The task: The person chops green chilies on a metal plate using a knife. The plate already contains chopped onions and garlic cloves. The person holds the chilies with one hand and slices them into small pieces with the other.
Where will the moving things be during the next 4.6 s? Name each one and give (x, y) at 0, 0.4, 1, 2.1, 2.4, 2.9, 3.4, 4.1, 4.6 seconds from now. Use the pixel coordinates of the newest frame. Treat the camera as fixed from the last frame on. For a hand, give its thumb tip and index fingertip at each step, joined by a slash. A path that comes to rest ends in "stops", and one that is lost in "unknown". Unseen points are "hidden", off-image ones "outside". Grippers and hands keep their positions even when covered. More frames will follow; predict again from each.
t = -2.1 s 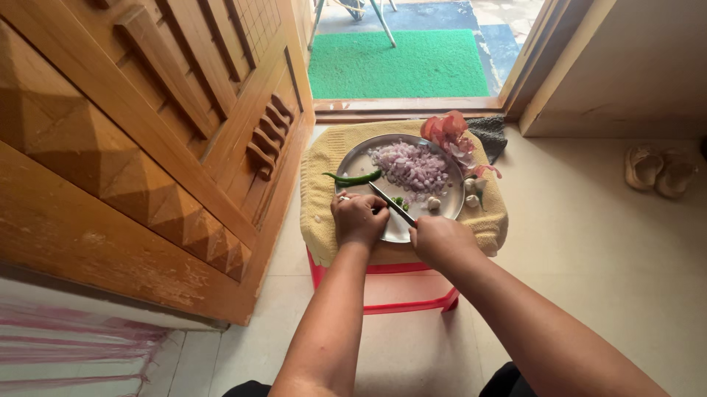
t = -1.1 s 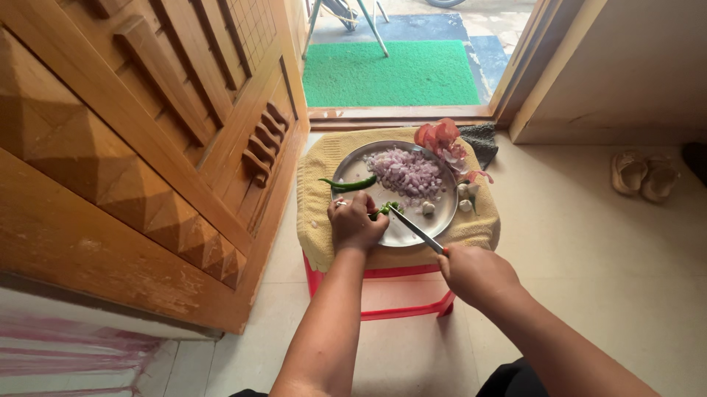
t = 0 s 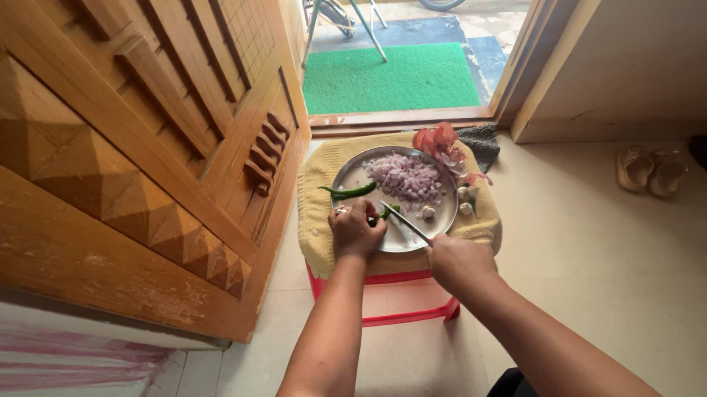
red-handled kitchen knife: (412, 226) (406, 227) (394, 222) (399, 222) (399, 221) (395, 221) (397, 224) (412, 236) (417, 225)
right hand: (430, 249)/(442, 255) (422, 249)/(436, 255) (406, 243)/(418, 250) (413, 243)/(424, 249) (411, 240)/(424, 247) (410, 241)/(422, 246) (414, 244)/(424, 250) (433, 257)/(447, 264) (435, 248)/(447, 253)

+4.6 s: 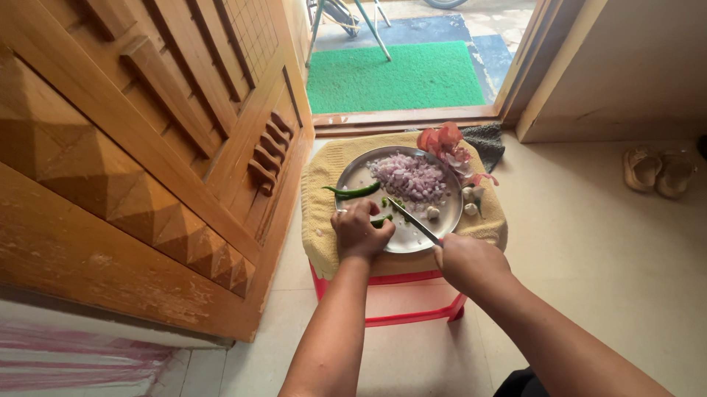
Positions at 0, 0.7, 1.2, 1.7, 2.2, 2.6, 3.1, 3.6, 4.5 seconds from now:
red-handled kitchen knife: (420, 226) (405, 221) (402, 221) (392, 214) (394, 213) (395, 215) (392, 217) (400, 222) (409, 229)
right hand: (437, 249)/(450, 254) (424, 241)/(436, 247) (421, 241)/(432, 246) (411, 234)/(422, 239) (412, 232)/(424, 238) (411, 233)/(421, 240) (411, 233)/(423, 234) (418, 244)/(432, 249) (439, 256)/(443, 255)

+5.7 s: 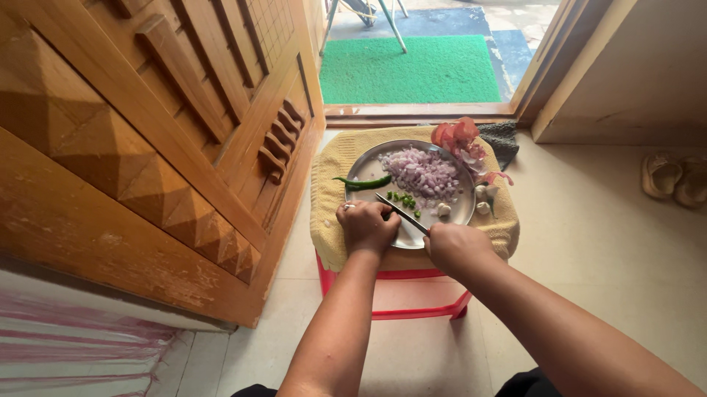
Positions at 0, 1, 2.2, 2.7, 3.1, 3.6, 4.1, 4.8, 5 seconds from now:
red-handled kitchen knife: (408, 217) (421, 223) (416, 220) (410, 218) (406, 218) (432, 238) (420, 228) (414, 223) (403, 215)
left hand: (395, 213)/(389, 212) (395, 217)/(391, 210) (392, 212)/(376, 200) (392, 213)/(376, 203) stops
right hand: (426, 238)/(438, 246) (438, 246)/(450, 252) (433, 241)/(446, 249) (428, 240)/(439, 251) (429, 239)/(436, 248) (457, 260)/(470, 268) (441, 250)/(454, 258) (434, 242)/(447, 253) (422, 234)/(433, 242)

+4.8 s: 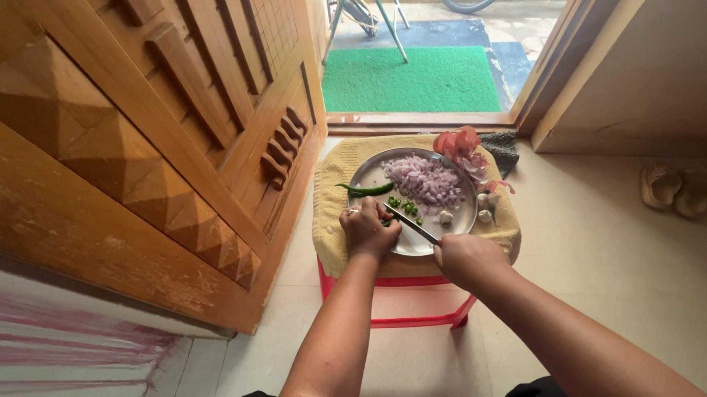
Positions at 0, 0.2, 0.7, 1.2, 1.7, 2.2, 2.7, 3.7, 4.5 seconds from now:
red-handled kitchen knife: (416, 228) (406, 221) (424, 238) (423, 232) (422, 228) (410, 224) (427, 239) (418, 227) (404, 219)
right hand: (437, 248)/(449, 259) (425, 240)/(435, 248) (446, 261)/(458, 270) (447, 255)/(457, 263) (440, 249)/(453, 258) (429, 243)/(440, 253) (447, 260)/(459, 270) (434, 247)/(448, 257) (423, 237)/(432, 246)

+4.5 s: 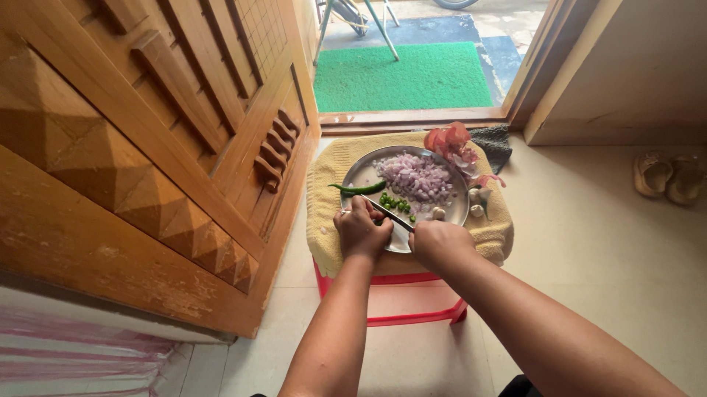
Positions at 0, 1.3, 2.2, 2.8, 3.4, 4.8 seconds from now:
red-handled kitchen knife: (394, 218) (417, 232) (415, 228) (412, 227) (399, 222) (408, 225)
right hand: (414, 235)/(424, 244) (435, 252)/(450, 261) (433, 248)/(450, 258) (431, 249)/(445, 258) (418, 238)/(428, 245) (428, 246)/(443, 253)

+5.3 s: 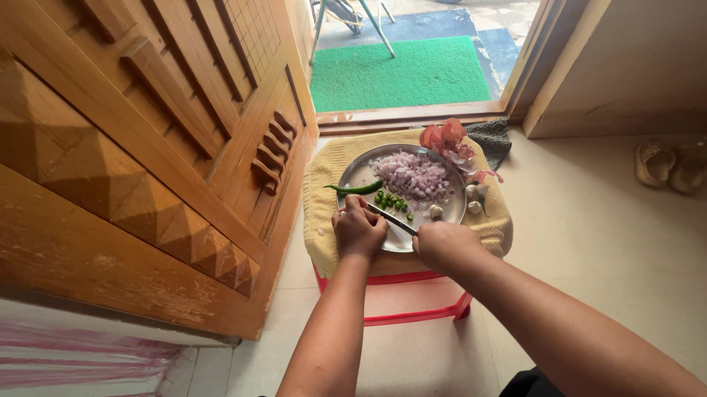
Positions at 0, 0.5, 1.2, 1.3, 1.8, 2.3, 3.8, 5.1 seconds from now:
red-handled kitchen knife: (397, 223) (410, 233) (408, 226) (409, 224) (404, 227) (404, 229) (396, 223) (404, 227)
right hand: (416, 239)/(429, 247) (432, 257)/(447, 267) (427, 246)/(442, 256) (428, 244)/(443, 251) (423, 245)/(437, 259) (426, 250)/(436, 261) (418, 241)/(429, 250) (422, 245)/(439, 256)

